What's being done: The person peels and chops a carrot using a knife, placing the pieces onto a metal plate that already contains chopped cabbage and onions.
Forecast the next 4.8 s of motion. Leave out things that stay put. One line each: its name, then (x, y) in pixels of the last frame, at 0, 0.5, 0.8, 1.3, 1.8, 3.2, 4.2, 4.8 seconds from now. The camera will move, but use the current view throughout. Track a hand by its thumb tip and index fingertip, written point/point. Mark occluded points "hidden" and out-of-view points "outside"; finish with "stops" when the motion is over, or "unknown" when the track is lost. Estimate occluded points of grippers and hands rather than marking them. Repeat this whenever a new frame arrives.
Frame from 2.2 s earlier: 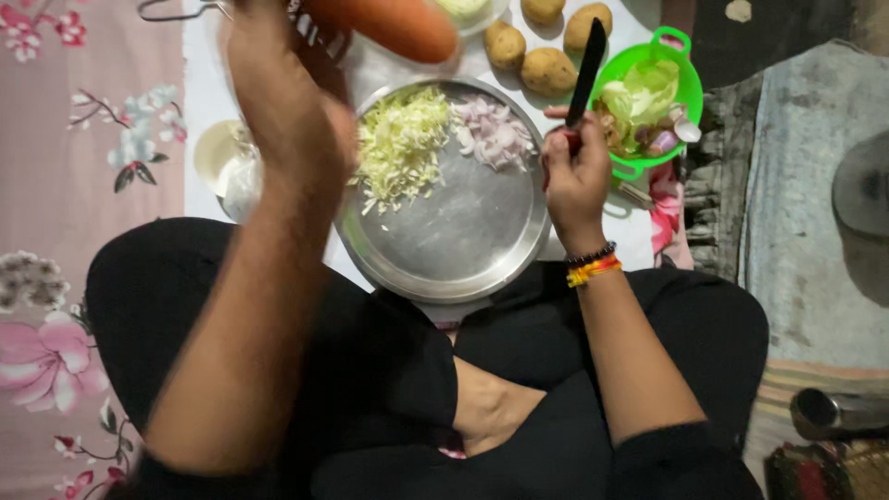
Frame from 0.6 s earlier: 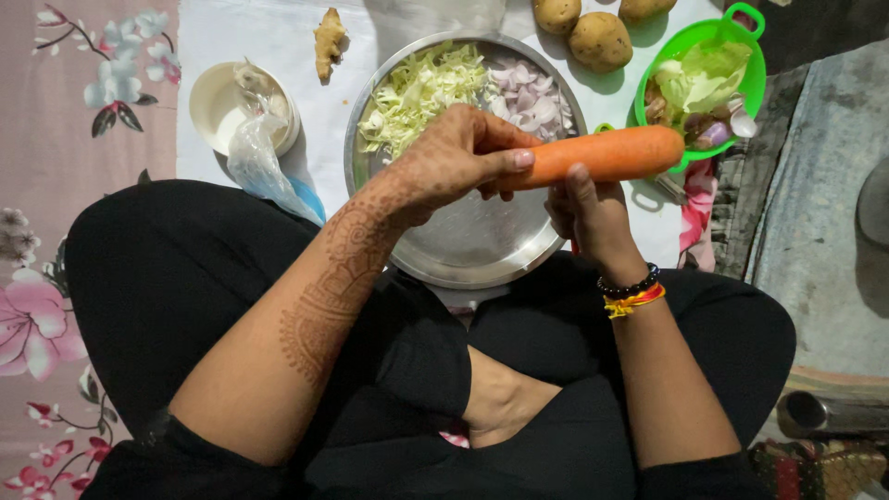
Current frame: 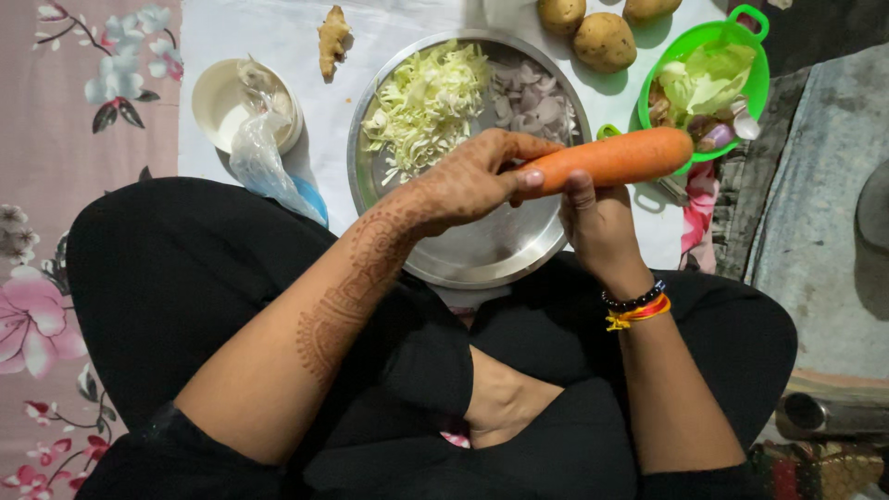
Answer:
carrot (tapered part): (597, 162) (590, 156) (584, 155) (566, 179) (553, 185) hidden (420, 31) (426, 88)
red-handled knife: hidden hidden hidden (543, 153) (545, 167) outside outside hidden
clear plastic bag: (500, 14) (500, 14) (500, 14) (500, 14) (500, 14) (500, 14) outside outside
left hand: (545, 178)/(560, 152) (546, 175)/(558, 143) (553, 196)/(547, 169) (539, 254)/(591, 95) (554, 248)/(614, 184) (498, 128)/(540, 71) (440, 29)/outside (435, 22)/outside
right hand: (578, 173)/(568, 213) (580, 170)/(563, 209) (567, 173)/(557, 220) (573, 197)/(539, 242) (568, 193)/(543, 237) outside outside outside

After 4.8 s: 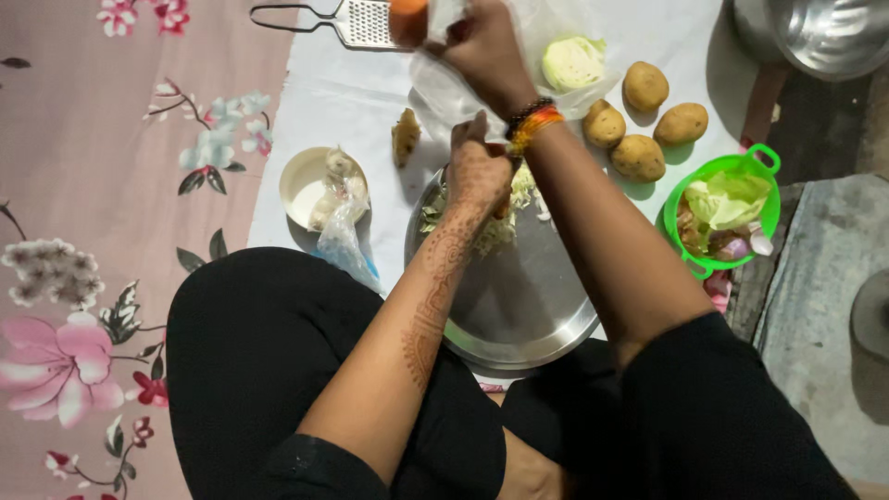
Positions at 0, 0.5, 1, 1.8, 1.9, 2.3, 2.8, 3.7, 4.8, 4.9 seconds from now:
carrot (tapered part): (500, 194) (502, 174) (515, 162) (510, 175) (500, 176) (490, 181) (478, 189) (499, 138) (507, 142) (508, 141)
thick carrot half: (408, 19) (524, 74) (524, 74) (524, 74) (524, 74) (524, 74) (524, 74) (538, 75) (546, 88) (546, 88)
red-handled knife: hidden hidden (695, 36) hidden hidden hidden hidden (624, 16) (679, 1) (623, 41)
clear plastic bag: (521, 62) (493, 78) (542, 71) (548, 91) (548, 91) (548, 91) (559, 73) (553, 42) (580, 48) (557, 56)
cabbage chunk: (574, 62) (561, 57) (578, 67) (578, 67) (578, 67) (578, 67) (602, 74) (593, 83) (611, 96) (611, 96)
left hand: (518, 149)/(485, 107) (520, 154)/(492, 107) (531, 161)/(515, 106) (517, 149)/(508, 108) (504, 158)/(502, 120) (473, 153)/(466, 121) (485, 148)/(480, 118) (517, 134)/(542, 79) (521, 142)/(529, 105) (521, 144)/(528, 107)
right hand: (424, 37)/(428, 16) (538, 49)/(553, 39) (662, 22)/(678, 38) (717, 271)/(718, 254) (716, 308)/(712, 293) (624, 193)/(642, 148) (612, 126)/(611, 73) (600, 58)/(616, 22) (603, 12)/outside (596, 14)/outside

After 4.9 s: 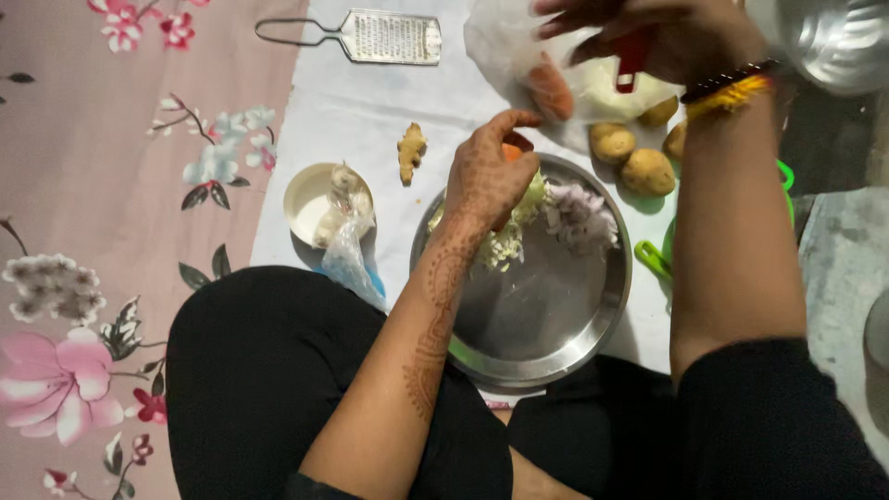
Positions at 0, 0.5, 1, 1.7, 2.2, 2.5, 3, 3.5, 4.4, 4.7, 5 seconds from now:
carrot (tapered part): (511, 160) (512, 160) (590, 214) (650, 340) (650, 332) (668, 342) (680, 344) (647, 313) (642, 283) (634, 273) (632, 263)
red-handled knife: (632, 53) (609, 44) (680, 160) (773, 313) (742, 361) (763, 355) (806, 358) (864, 340) (712, 339) (722, 347) (722, 347)
clear plastic bag: (563, 69) (560, 51) (622, 115) (622, 115) (622, 115) (622, 115) (622, 115) (622, 115) (622, 115) (622, 115) (578, 53)
left hand: (526, 163)/(532, 124) (530, 154)/(539, 114) (592, 225)/(592, 153) (656, 315)/(669, 305) (637, 302)/(646, 313) (659, 316)/(667, 322) (689, 344)/(687, 333) (642, 298)/(641, 311) (633, 261)/(639, 279) (622, 250)/(631, 269) (618, 243)/(629, 260)
right hand: (603, 25)/(573, 5) (601, 29)/outside (724, 311)/(704, 293) (678, 311)/(686, 321) (653, 386)/(692, 384) (667, 366)/(691, 364) (703, 364)/(697, 362) (758, 328)/(737, 335) (684, 326)/(681, 328) (653, 230)/(732, 166) (622, 60)/(666, 16)

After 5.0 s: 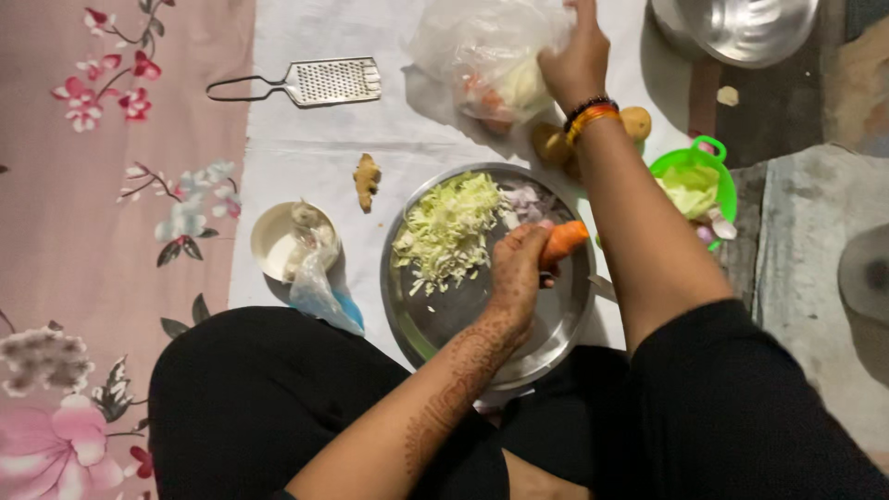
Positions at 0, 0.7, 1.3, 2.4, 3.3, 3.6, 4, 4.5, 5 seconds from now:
carrot (tapered part): (563, 242) (556, 243) (560, 242) (559, 240) (553, 246) (566, 255) (582, 274) (576, 274) (583, 287)
thick carrot half: (485, 101) (497, 103) (498, 105) (523, 56) (554, 75) stops
green-handled peeler: (636, 256) (636, 256) (636, 256) (636, 256) (636, 256) (636, 256) (636, 256) (623, 282) (642, 313)
clear plastic bag: (489, 58) (487, 72) (533, 93) (525, 79) (546, 95) stops
cabbage chunk: (525, 86) (542, 80) (559, 73) (536, 103) (548, 112) stops
left hand: (545, 225)/(560, 239) (542, 225)/(554, 235) (545, 224)/(555, 237) (543, 224)/(555, 237) (532, 228)/(549, 241) (559, 245)/(572, 257) (576, 255)/(581, 273) (564, 255)/(577, 271) (584, 263)/(605, 277)
right hand: (536, 58)/(566, 13) (475, 21)/(496, 15) (493, 121)/(520, 88) (534, 50)/(539, 70) unknown

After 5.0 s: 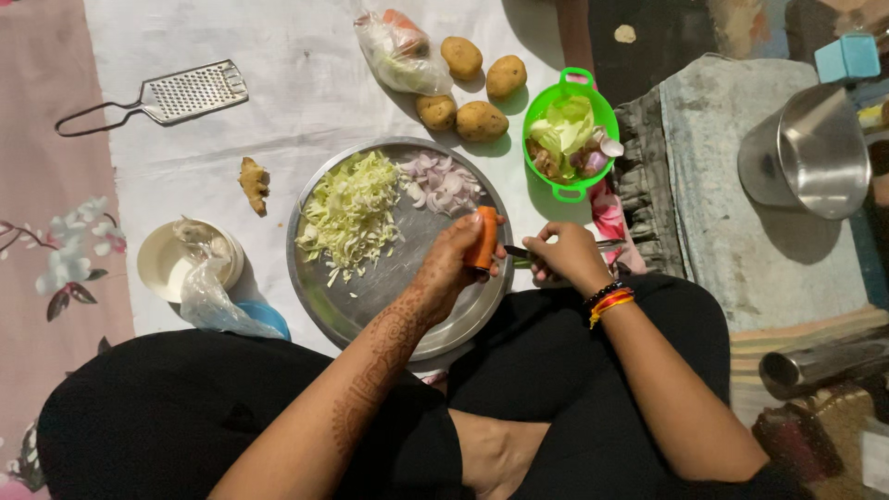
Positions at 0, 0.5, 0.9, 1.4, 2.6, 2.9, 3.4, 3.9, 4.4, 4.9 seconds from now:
carrot (tapered part): (482, 237) (477, 244) (473, 246) (477, 249) (469, 253) (471, 253) (474, 261) (469, 260) (460, 262) (454, 266)
green-handled peeler: (558, 250) (553, 251) (573, 247) (557, 258) (613, 203) (518, 231) (514, 230) (493, 254) (475, 267) (465, 268)
left hand: (474, 214)/(502, 223) (473, 212)/(501, 234) (473, 216)/(494, 236) (468, 214)/(497, 231) (466, 219)/(491, 237) (467, 221)/(482, 219) (472, 229)/(488, 231) (461, 235)/(479, 234) (442, 231)/(462, 229) (435, 242)/(452, 233)
right hand: (523, 241)/(534, 251) (555, 233)/(577, 235) (597, 230)/(616, 219) (541, 238)/(586, 165) (589, 189)/(599, 193) (489, 264)/(515, 231) (466, 306)/(511, 239) (461, 299)/(492, 263) (475, 286)/(489, 277) (483, 288)/(482, 273)

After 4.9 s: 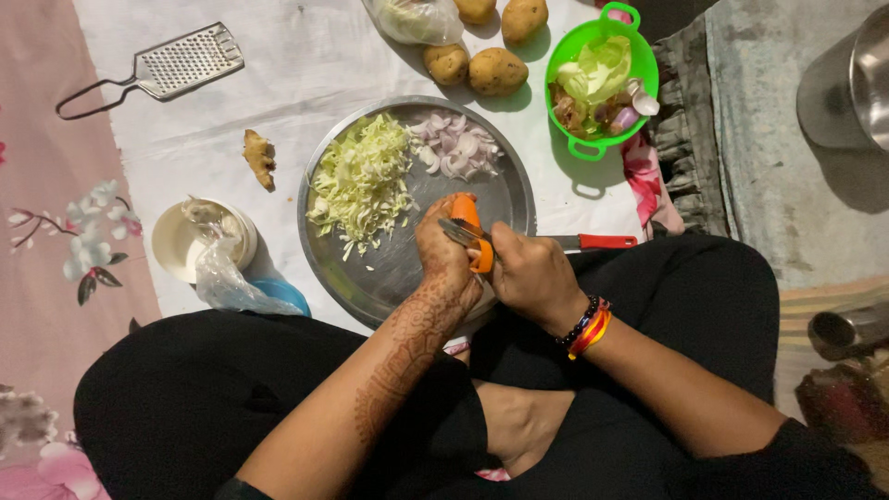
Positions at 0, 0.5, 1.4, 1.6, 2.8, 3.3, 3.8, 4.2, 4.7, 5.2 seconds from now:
carrot (tapered part): (469, 231) (455, 204) (483, 208) (476, 206) (477, 210) (483, 211) (514, 167) (535, 136) (558, 103) (481, 192)
green-handled peeler: (475, 236) (515, 229) (537, 144) (516, 159) (529, 200) (529, 206) (572, 156) (622, 89) (634, 101) (542, 133)
strip of carrot peel: hidden (503, 235) (519, 151) (496, 176) (510, 181) (509, 194) (540, 134) (552, 113) (568, 85) (585, 56)
left hand: (448, 206)/(466, 195) (431, 184)/(451, 173) (501, 174)/(499, 141) (504, 177)/(498, 167) (510, 183)/(505, 175) (508, 184)/(503, 182) (538, 141)/(529, 140) (573, 62)/(564, 62) (563, 51)/(564, 54) (467, 158)/(497, 153)
right hand: (500, 253)/(498, 238) (502, 227)/(508, 216) (552, 154)/(548, 141) (528, 171)/(520, 149) (524, 174)/(516, 186) (523, 175)/(508, 195) (571, 127)/(557, 151) (614, 81)/(619, 111) (612, 96)/(619, 101) (546, 155)/(539, 131)

